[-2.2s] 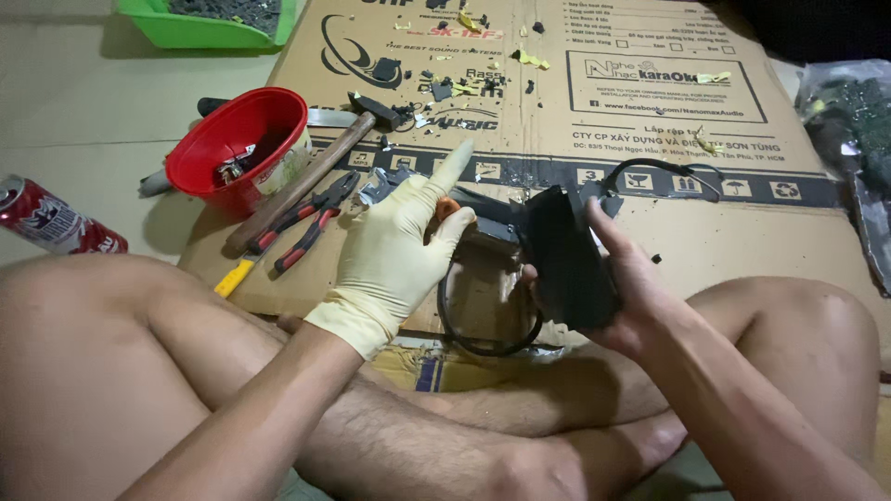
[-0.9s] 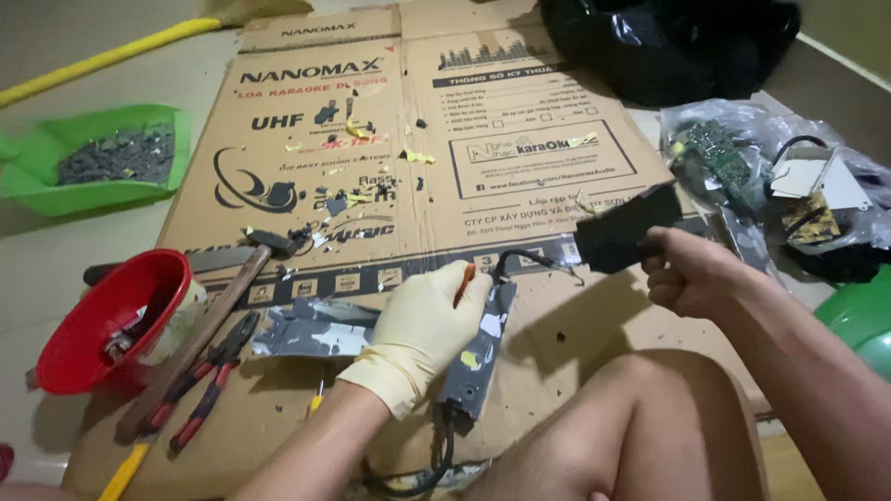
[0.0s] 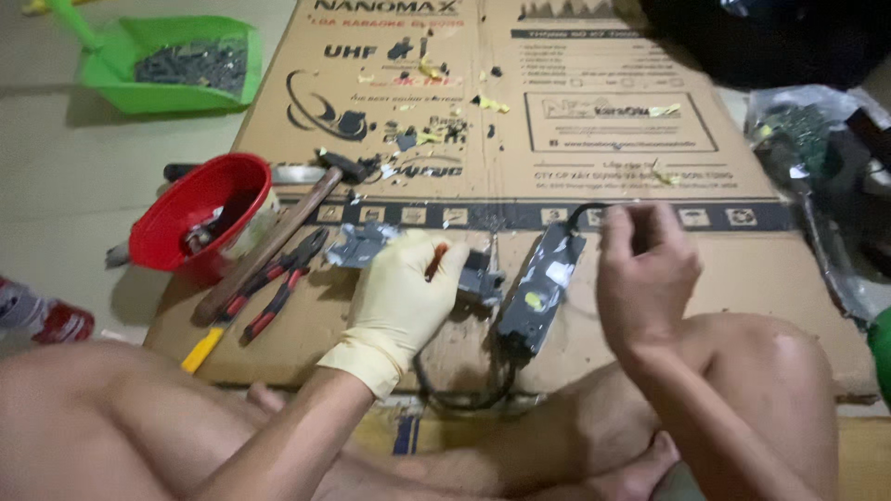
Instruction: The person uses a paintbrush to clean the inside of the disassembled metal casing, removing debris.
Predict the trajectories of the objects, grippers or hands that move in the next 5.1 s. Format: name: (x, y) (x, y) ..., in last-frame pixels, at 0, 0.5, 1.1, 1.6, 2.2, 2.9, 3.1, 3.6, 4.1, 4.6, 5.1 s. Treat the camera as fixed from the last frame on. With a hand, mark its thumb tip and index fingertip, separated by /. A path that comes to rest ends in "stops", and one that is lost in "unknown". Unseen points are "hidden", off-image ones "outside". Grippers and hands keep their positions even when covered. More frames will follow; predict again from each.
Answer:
orange-handled paintbrush: (439, 259) (357, 347) (392, 354) (391, 358) (403, 363) (397, 359) (368, 330) (368, 326) (283, 288) (304, 397) (311, 345)
open grey metal casing: (365, 249) (365, 249) (365, 249) (365, 249) (365, 249) (365, 249) (365, 249) (365, 249) (415, 269) (395, 313) (400, 313)
dark grey power module with cables: (539, 289) (535, 293) (558, 269) (561, 281) (558, 262) (559, 263) (559, 260) (559, 251) (561, 264) stops
left hand: (462, 247)/(456, 265) (310, 304)/(328, 308) (339, 301)/(357, 310) (349, 309)/(345, 318) (349, 299)/(372, 317) (339, 298)/(361, 316) (308, 290)/(337, 296) (305, 282)/(331, 290) (233, 251)/(252, 255) (325, 317)/(323, 317) (339, 315)/(325, 311)
right hand: (616, 212)/(608, 223) (477, 332)/(550, 317) (537, 324)/(579, 292) (533, 331)/(567, 305) (530, 322)/(548, 294) (517, 315)/(561, 300) (529, 309)/(575, 302) (542, 297)/(575, 276) (474, 318)/(484, 315) (461, 351)/(466, 335) (461, 351)/(462, 340)

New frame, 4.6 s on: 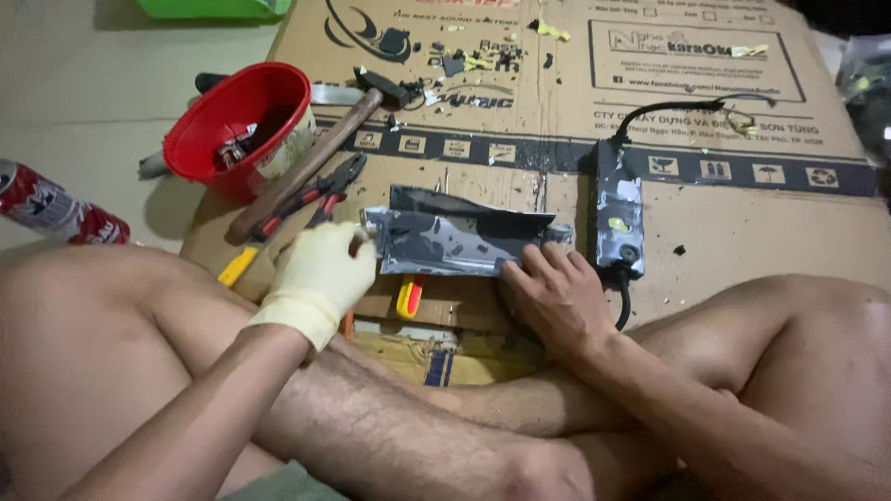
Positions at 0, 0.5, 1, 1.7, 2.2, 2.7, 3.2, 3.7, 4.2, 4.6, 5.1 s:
orange-handled paintbrush: (347, 323) (357, 298) stops
open grey metal casing: (462, 237) (465, 235) (452, 231) (469, 232) (464, 249) (471, 255) (479, 263) (479, 264) (481, 262) (477, 267) (482, 272)
dark grey power module with cables: (617, 209) (617, 209) (617, 209) (617, 209) (617, 209) (617, 209) (617, 209) (620, 203) (626, 196) (641, 192) (685, 183)
left hand: (370, 244)/(366, 245) (383, 244)/(367, 240) (388, 210)/(383, 201) (393, 207)/(384, 235) (470, 276)/(447, 282) (457, 288)/(446, 294) (456, 292)/(447, 299) (454, 287)/(447, 295) (451, 288)/(449, 295) (452, 289)/(449, 296) (449, 293)/(430, 308)
right hand: (510, 293)/(516, 277) (510, 292)/(513, 281) (502, 294)/(512, 282) (539, 269)/(552, 279) (527, 279)/(538, 299) (510, 294)/(526, 320) (555, 243)/(539, 281) (607, 249)/(646, 245) (659, 235)/(652, 231) (620, 235)/(646, 242) (692, 207)/(687, 208)

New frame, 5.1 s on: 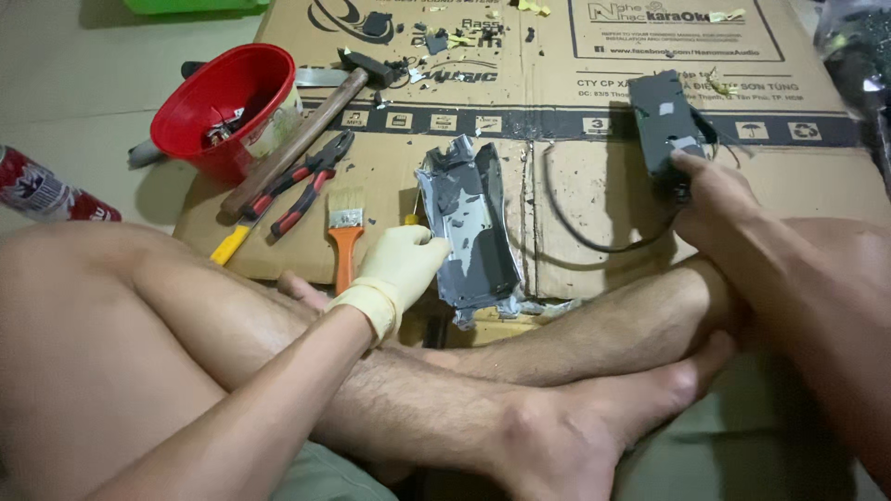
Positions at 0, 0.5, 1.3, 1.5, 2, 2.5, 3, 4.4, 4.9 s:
orange-handled paintbrush: (344, 234) (344, 234) (344, 234) (344, 234) (344, 234) (344, 234) (344, 234) (474, 138) (420, 53)
open grey metal casing: (471, 230) (474, 233) (523, 219) (562, 206) (527, 225) (524, 229) (576, 203) (614, 188) (581, 200)
dark grey power module with cables: (665, 128) (778, 154) (744, 158) stops
yellow and red screwdriver: (411, 218) (411, 218) (411, 218) (411, 218) (380, 208) (367, 195) stops
amber-handled screwdriver: hidden hidden (450, 194) (450, 194) (450, 194) (447, 189) (403, 186) (388, 196) (388, 196)
left hand: (439, 249)/(420, 264) (439, 254)/(418, 263) (496, 235)/(495, 230) (471, 229)/(470, 224) (393, 239)/(379, 236) (428, 226)/(433, 230) (386, 222)/(394, 222) (436, 163)/(428, 165) (404, 79)/(395, 92)
right hand: (674, 151)/(669, 154) (728, 164)/(729, 170) (517, 222)/(525, 232) (571, 219)/(581, 214) (530, 239)/(545, 231) (534, 241)/(547, 231) (574, 210)/(580, 213) (617, 182)/(623, 192) (593, 191)/(600, 197)

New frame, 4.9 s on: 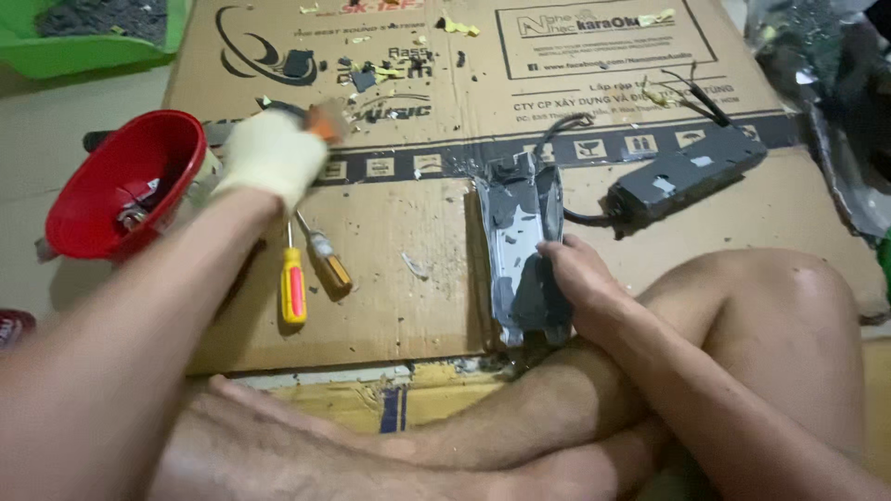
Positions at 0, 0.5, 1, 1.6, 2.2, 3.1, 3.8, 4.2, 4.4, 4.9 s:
orange-handled paintbrush: (323, 125) (347, 96) (370, 39) (373, 10) (491, 24) (349, 15) (366, 137) (394, 302) (396, 325) (422, 281)
open grey metal casing: (522, 250) (512, 247) (504, 239) (523, 226) (524, 227) (519, 225) (497, 244) (475, 276) (473, 277) (478, 268)
left hand: (315, 147)/(311, 156) (345, 149)/(340, 160) (350, 92)/(353, 111) (345, 63)/(338, 75) (452, 80)/(461, 79) (318, 40)/(325, 47) (355, 154)/(357, 158) (403, 227)/(398, 225) (396, 249)/(400, 249) (408, 212)/(420, 219)
right hand: (531, 245)/(542, 242) (524, 238)/(527, 239) (527, 232)/(515, 225) (553, 227)/(535, 233) (553, 224)/(538, 235) (542, 226)/(533, 232) (509, 259)/(500, 240) (499, 296)/(492, 259) (498, 298)/(496, 253) (508, 293)/(502, 247)

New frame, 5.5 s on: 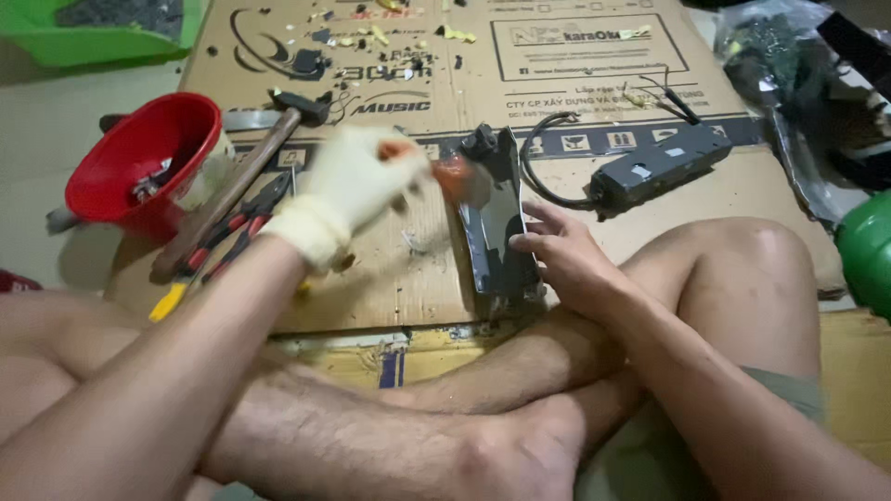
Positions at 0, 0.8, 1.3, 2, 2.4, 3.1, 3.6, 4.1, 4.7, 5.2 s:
orange-handled paintbrush: (445, 173) (461, 223) (454, 187) (440, 187) (444, 191) (450, 202) (388, 192) (394, 210) (361, 206) (361, 206)
open grey metal casing: (496, 220) (496, 231) (476, 254) (478, 252) (491, 228) (538, 191) (535, 208) (518, 216) (513, 222) (512, 225)
left hand: (423, 164)/(431, 173) (467, 207)/(464, 222) (448, 157)/(448, 171) (433, 159)/(440, 182) (432, 174)/(439, 185) (466, 208)/(456, 225) (393, 190)/(405, 192) (394, 236)/(399, 197) (308, 238)/(306, 242) (204, 249)/(180, 245)
right hand: (519, 242)/(529, 204) (504, 213)/(503, 201) (497, 227)/(489, 223) (492, 228)/(490, 223) (518, 217)/(513, 207) (522, 249)/(539, 231) (532, 231)/(539, 223) (521, 232)/(524, 225) stops

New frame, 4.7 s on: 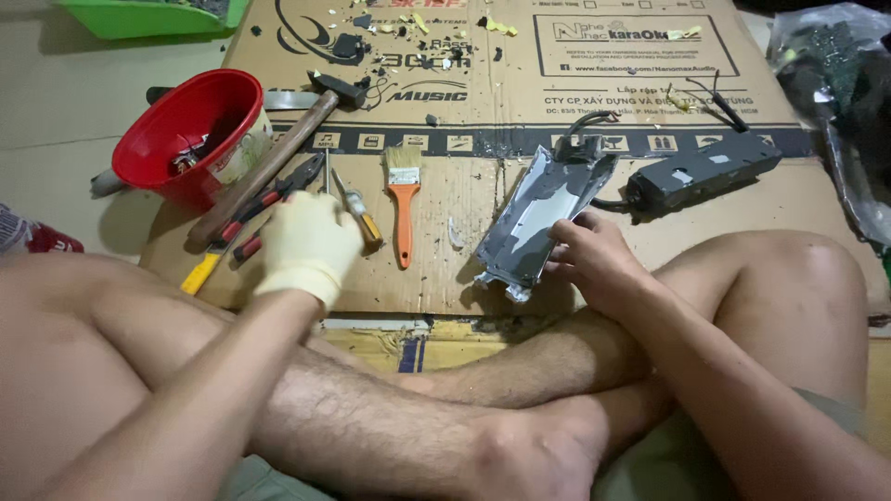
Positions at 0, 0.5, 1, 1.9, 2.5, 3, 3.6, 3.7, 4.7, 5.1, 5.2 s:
open grey metal casing: (546, 218) (545, 222) (525, 226) (490, 218) (521, 221) (518, 236) (517, 234) (517, 235) (521, 233) (508, 235) (503, 235)
wooden-handled hammer: (269, 163) (283, 153) (287, 156) outside (309, 124) (290, 155) (285, 171) (285, 171) (285, 171) (287, 173) (275, 176)
red and black pliers: (273, 200) (273, 200) (293, 198) (284, 185) stops
left hand: (340, 219)/(337, 224) (240, 223)/(217, 217) (251, 229)/(230, 224) (257, 66)/(244, 52) (314, 158)/(297, 133) (272, 220)/(254, 189) (338, 230)/(330, 243) (345, 241)/(332, 249) (361, 253)/(355, 265) (307, 255)/(299, 260) (301, 258)/(279, 262)
right hand: (547, 231)/(557, 222) (550, 234)/(562, 224) (524, 234)/(536, 218) (515, 218)/(506, 212) (519, 224)/(527, 222) (519, 246)/(532, 240) (521, 253)/(532, 246) (526, 254)/(535, 244) (527, 253)/(536, 235) (516, 249)/(524, 233) (517, 248)/(526, 231)

